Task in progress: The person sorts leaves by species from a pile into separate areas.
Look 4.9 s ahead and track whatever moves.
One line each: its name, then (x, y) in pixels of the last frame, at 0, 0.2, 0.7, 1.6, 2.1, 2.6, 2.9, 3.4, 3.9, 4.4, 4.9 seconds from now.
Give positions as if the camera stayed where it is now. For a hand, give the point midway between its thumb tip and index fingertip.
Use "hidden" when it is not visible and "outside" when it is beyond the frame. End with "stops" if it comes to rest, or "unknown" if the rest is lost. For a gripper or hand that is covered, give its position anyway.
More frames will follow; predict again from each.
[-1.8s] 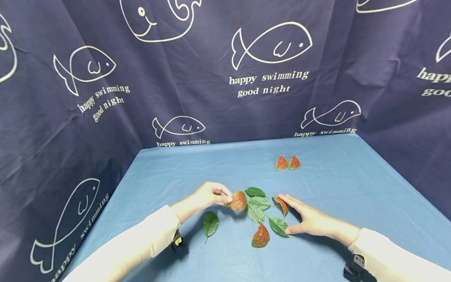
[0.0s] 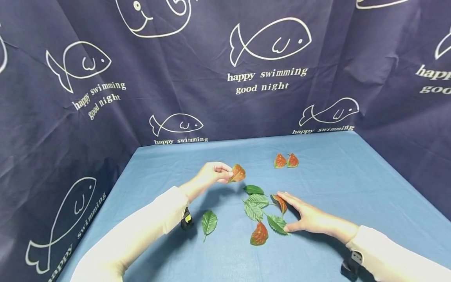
orange-brown leaf: (238, 174) (240, 172) (247, 168) (259, 159) (266, 160) stops
left hand: (236, 175) (239, 174) (246, 168) (260, 158) (267, 160) (266, 159) (267, 159) (269, 160) (269, 160) (254, 156) (244, 157)

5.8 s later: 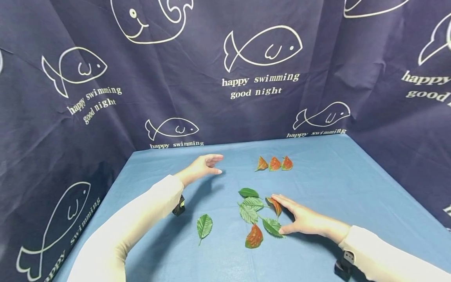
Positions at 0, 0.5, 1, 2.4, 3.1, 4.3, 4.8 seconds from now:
red leaf with green edge: (254, 237) (254, 237) (254, 237) (254, 237) (254, 237) (263, 233) (262, 206)
left hand: (227, 165) (221, 175) (211, 191) (231, 216) (249, 229) (261, 230) (259, 206)

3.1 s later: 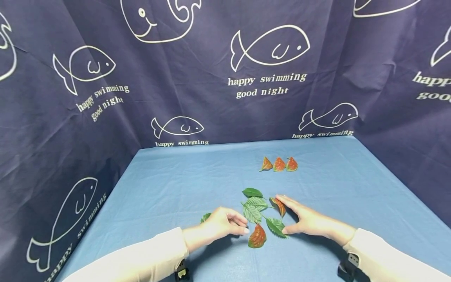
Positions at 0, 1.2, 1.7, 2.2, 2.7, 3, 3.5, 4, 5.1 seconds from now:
red leaf with green edge: (258, 237) (266, 233) (266, 206) (268, 185) (271, 171) (270, 167) (282, 171) (287, 179) (289, 180)
left hand: (252, 229) (264, 230) (263, 206) (265, 184) (268, 170) (269, 166) (281, 171) (287, 176) (284, 181)

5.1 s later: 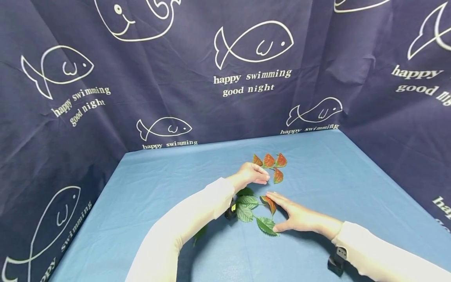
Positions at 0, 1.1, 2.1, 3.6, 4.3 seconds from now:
curled red-orange leaf: (270, 204) (270, 204) (262, 205) (259, 178) (262, 175)
left hand: (274, 177) (272, 202) (265, 205) (260, 180) (262, 174)
right hand: (274, 211) (275, 211) (274, 212) (270, 218) (269, 218)

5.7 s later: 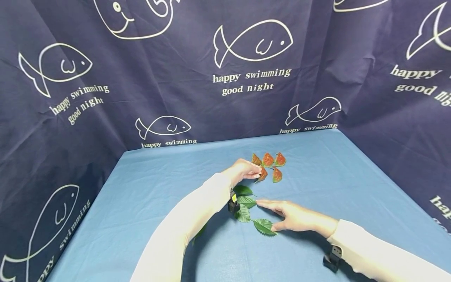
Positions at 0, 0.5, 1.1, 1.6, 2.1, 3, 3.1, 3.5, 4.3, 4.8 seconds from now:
green serrated leaf: (201, 231) (201, 231) (201, 231) (201, 231) (201, 231) (201, 231) (201, 231) (196, 226) (201, 231) (207, 204)
left hand: (266, 170) (264, 170) (247, 169) (230, 167) (215, 178) (204, 212) (204, 214) (205, 219) (203, 223) (207, 198)

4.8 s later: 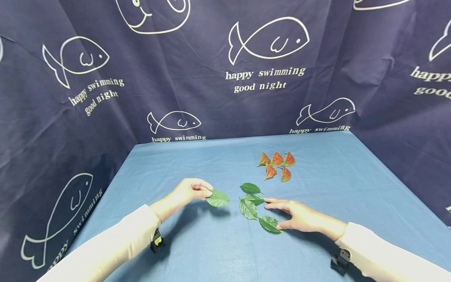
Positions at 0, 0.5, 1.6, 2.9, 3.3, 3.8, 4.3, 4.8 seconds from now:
green serrated leaf: (218, 198) (224, 190) (232, 169) (234, 156) stops
left hand: (216, 193) (220, 187) (230, 170) (233, 157) stops

